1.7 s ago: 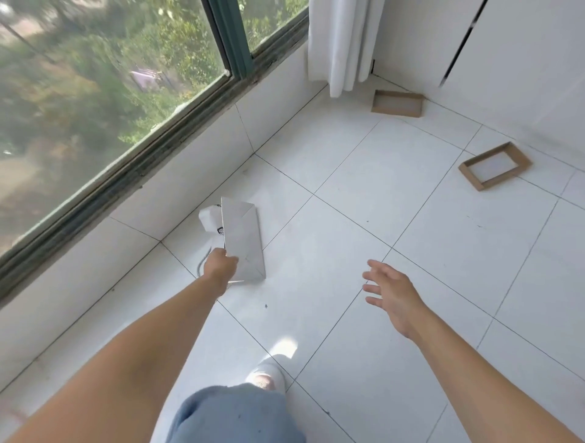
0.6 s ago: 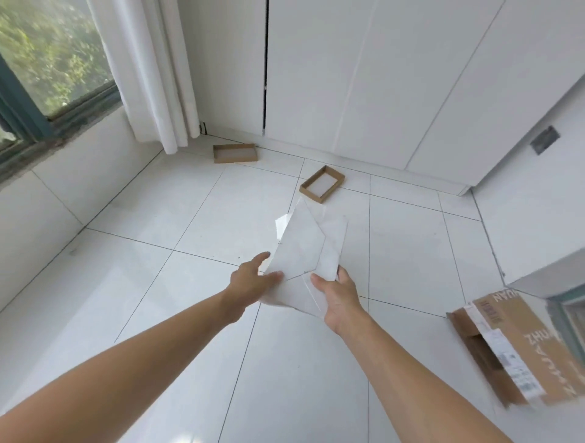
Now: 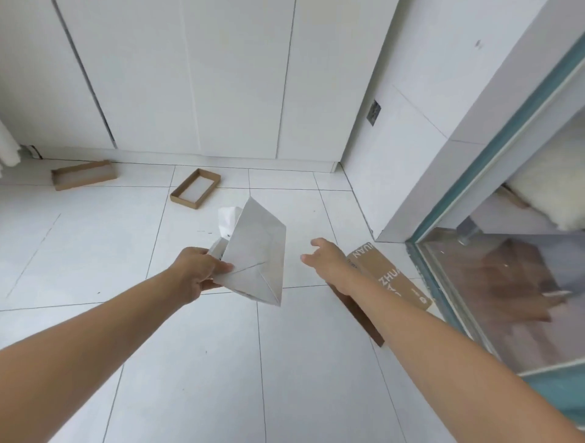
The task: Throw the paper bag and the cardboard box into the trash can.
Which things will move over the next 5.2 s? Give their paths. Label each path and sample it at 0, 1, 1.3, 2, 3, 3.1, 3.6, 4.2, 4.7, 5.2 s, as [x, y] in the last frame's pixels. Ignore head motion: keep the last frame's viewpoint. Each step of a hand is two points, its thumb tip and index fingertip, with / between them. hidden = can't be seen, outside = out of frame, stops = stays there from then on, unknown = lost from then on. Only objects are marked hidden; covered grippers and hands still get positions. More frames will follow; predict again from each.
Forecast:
white paper bag: [251, 251] [291, 276] [261, 258] [413, 79] hidden hidden hidden hidden hidden hidden
brown cardboard shipping box: [388, 285] [356, 291] [342, 292] [467, 245] hidden hidden hidden hidden hidden hidden
left hand: [233, 273]/[228, 260] [274, 292]/[269, 274] [247, 280]/[238, 262] [398, 102]/[354, 81] unknown
right hand: [301, 254]/[312, 242] [363, 307]/[392, 289] [350, 296]/[374, 294] outside unknown

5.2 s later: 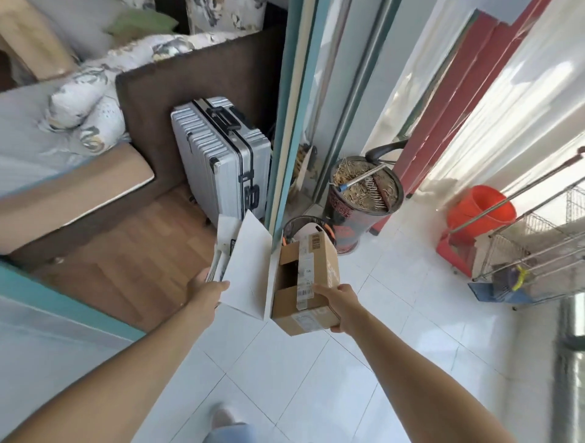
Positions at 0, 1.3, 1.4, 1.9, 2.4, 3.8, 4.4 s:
white paper bag: [243, 264] [301, 228] [301, 229] [303, 221] [319, 209] [321, 219] [323, 219]
brown cardboard shipping box: [304, 283] [319, 238] [318, 239] [310, 235] hidden [311, 243] [311, 243]
left hand: [228, 285]/[226, 273] [293, 253]/[287, 248] [295, 254]/[289, 249] [299, 244]/[292, 242] [313, 235]/[307, 240] [308, 245]/[304, 245] [306, 246]/[302, 247]
right hand: [313, 287]/[328, 289] [326, 231]/[333, 226] [325, 230]/[332, 226] [318, 235]/[318, 237] [328, 223]/[326, 219] [338, 237]/[330, 229] [334, 237]/[328, 229]

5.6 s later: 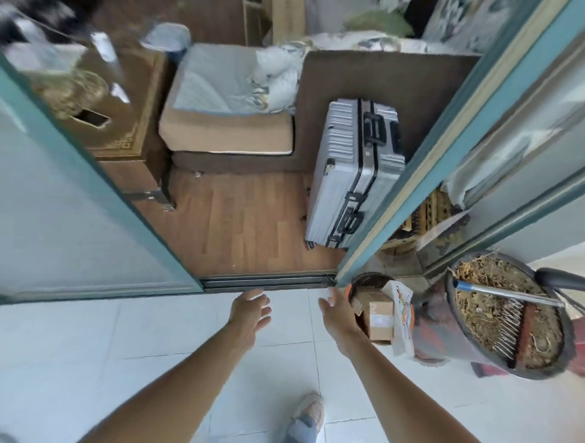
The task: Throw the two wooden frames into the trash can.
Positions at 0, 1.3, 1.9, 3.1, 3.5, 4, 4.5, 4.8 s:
left hand: [264, 299]/[265, 293] outside outside unknown
right hand: [323, 299]/[329, 287] outside outside unknown

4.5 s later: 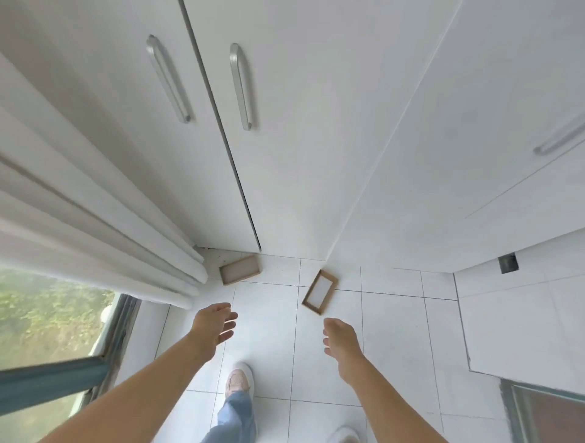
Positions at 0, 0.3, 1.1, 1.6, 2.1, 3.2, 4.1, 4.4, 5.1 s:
shallow brown frame with grey panel: [239, 269] [239, 269] [239, 269] [255, 294] [262, 291] [295, 291] [523, 328] outside outside
shallow brown frame with white panel: [320, 291] [320, 291] [320, 291] [311, 302] [301, 302] [335, 311] outside outside outside
left hand: [227, 311]/[231, 305] [243, 288]/[245, 285] [247, 286]/[242, 275] [247, 293]/[241, 286] [249, 294]/[249, 294] [285, 300]/[282, 286] [513, 339]/[507, 306] outside outside
right hand: [327, 328]/[325, 339] [310, 311]/[315, 312] [298, 304]/[303, 297] [308, 314]/[313, 306] [308, 315]/[308, 314] [354, 328]/[354, 318] outside outside unknown

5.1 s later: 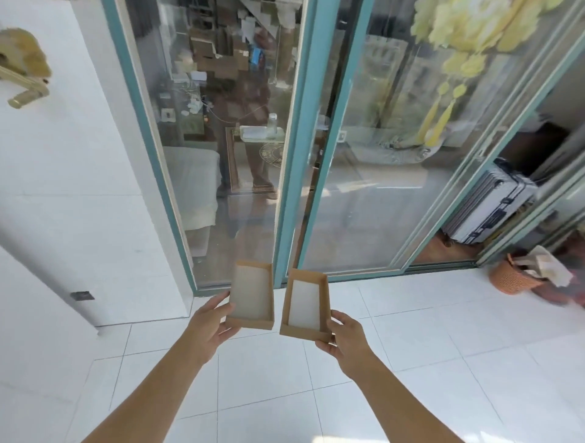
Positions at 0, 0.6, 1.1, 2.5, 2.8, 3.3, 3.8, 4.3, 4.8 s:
shallow brown frame with grey panel: [251, 295] [421, 280] [496, 287] outside outside outside outside [576, 220] [546, 237]
shallow brown frame with white panel: [305, 305] [466, 304] [544, 315] outside outside outside outside outside [573, 232]
left hand: [235, 305]/[232, 290] [403, 284]/[396, 273] [477, 286]/[469, 280] [577, 235]/[574, 235] outside outside outside/[584, 210] [569, 221]/[566, 219] [542, 237]/[536, 235]
right hand: [328, 324]/[326, 315] [488, 330]/[480, 321] [561, 346]/[556, 337] outside outside outside outside outside [580, 239]/[576, 237]

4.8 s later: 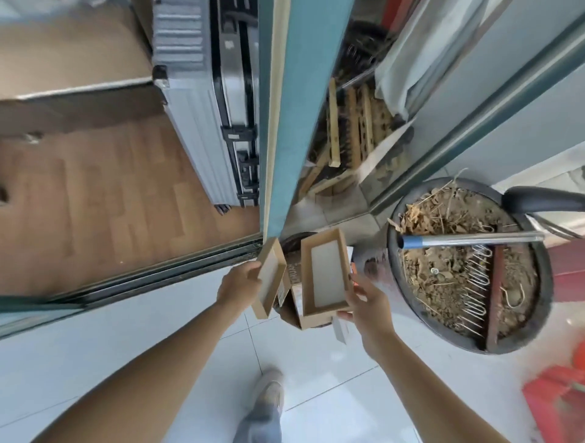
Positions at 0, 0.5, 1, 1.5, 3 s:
shallow brown frame with grey panel: [269, 277] [272, 284] [276, 277] [280, 277] [280, 288]
shallow brown frame with white panel: [326, 273] [315, 257] [309, 243] [295, 252] [315, 254]
left hand: [258, 278]/[260, 260] [267, 297]/[272, 278] [284, 294]/[281, 282] [290, 294]/[289, 276] [274, 279]/[271, 262]
right hand: [348, 287]/[345, 273] [341, 262]/[330, 247] [337, 256]/[322, 243] [334, 264]/[322, 264] [320, 286]/[299, 263]

